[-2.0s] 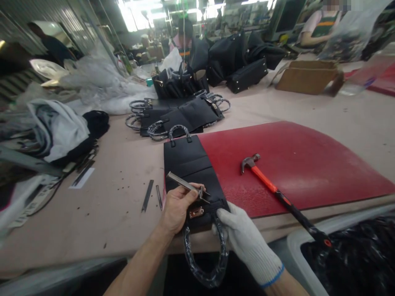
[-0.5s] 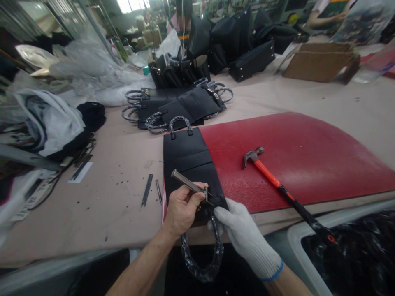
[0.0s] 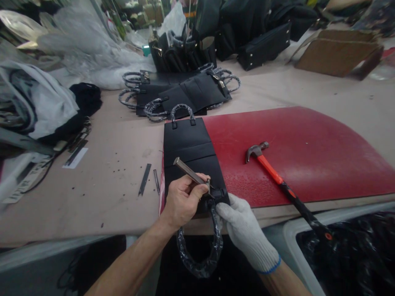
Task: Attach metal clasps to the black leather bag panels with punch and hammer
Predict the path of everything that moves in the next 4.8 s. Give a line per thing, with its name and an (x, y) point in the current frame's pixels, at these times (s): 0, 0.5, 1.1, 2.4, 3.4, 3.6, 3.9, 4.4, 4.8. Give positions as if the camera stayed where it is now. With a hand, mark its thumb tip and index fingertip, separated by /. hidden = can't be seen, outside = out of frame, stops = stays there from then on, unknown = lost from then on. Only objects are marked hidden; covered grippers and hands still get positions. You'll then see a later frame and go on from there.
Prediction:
claw hammer with red and black handle: (283, 185) (283, 185) (283, 185) (330, 183) (305, 197) (300, 172) (281, 174) stops
two-pronged metal punch: (194, 175) (198, 172) (200, 173) (214, 179) (215, 183) (219, 181) (218, 182) (142, 157) (118, 177)
left hand: (206, 184)/(208, 180) (207, 182)/(210, 179) (208, 182)/(211, 181) (215, 192)/(219, 190) (215, 193)/(218, 192) (216, 192)/(218, 192) (216, 192)/(219, 191) (155, 161)/(155, 171) (127, 185)/(123, 187)
right hand: (215, 205)/(216, 209) (211, 199)/(214, 207) (213, 203)/(217, 209) (325, 172)/(299, 174) (296, 203)/(301, 213) (294, 173)/(300, 183) (238, 186)/(239, 172) (221, 198)/(215, 180) (223, 194)/(216, 181)

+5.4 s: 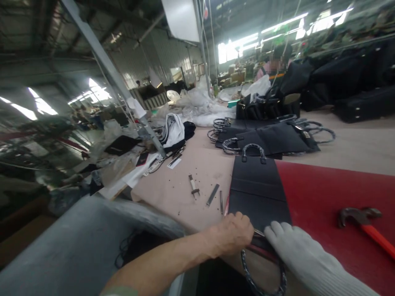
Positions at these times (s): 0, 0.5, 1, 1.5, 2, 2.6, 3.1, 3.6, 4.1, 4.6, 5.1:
flat dark metal chisel: (212, 195) (212, 195) (212, 195) (212, 195) (212, 195) (213, 195) (214, 194) (244, 211) stops
black leather bag panel with handles: (257, 194) (258, 199) (263, 197) stops
left hand: (247, 234)/(247, 231) (230, 232)/(245, 240) (242, 238)/(256, 236) (241, 237)/(253, 239) (237, 227)/(248, 225) (214, 199)/(211, 199) (220, 195)/(215, 192) (253, 215)/(246, 211) (252, 213)/(246, 204) (254, 211)/(246, 211) (255, 216)/(251, 207)
right hand: (286, 242)/(274, 241) (292, 258)/(278, 252) (292, 259)/(284, 239) (284, 258)/(281, 236) (284, 255)/(281, 235) stops

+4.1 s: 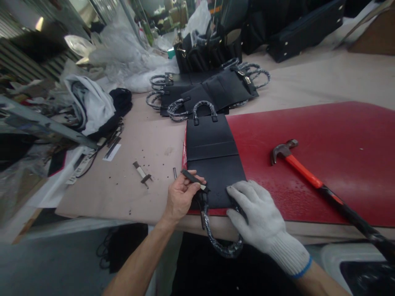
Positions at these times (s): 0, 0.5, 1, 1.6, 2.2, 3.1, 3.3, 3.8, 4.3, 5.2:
flat dark metal chisel: (194, 179) (195, 181) (196, 179) (196, 186) (200, 192) (199, 190) (201, 190) (204, 193) stops
left hand: (201, 182)/(196, 173) (204, 178)/(197, 181) (204, 183)/(201, 175) (206, 188)/(205, 185) (207, 194)/(209, 191) (208, 193)/(210, 191) (209, 193)/(211, 191) (210, 195)/(213, 192) stops

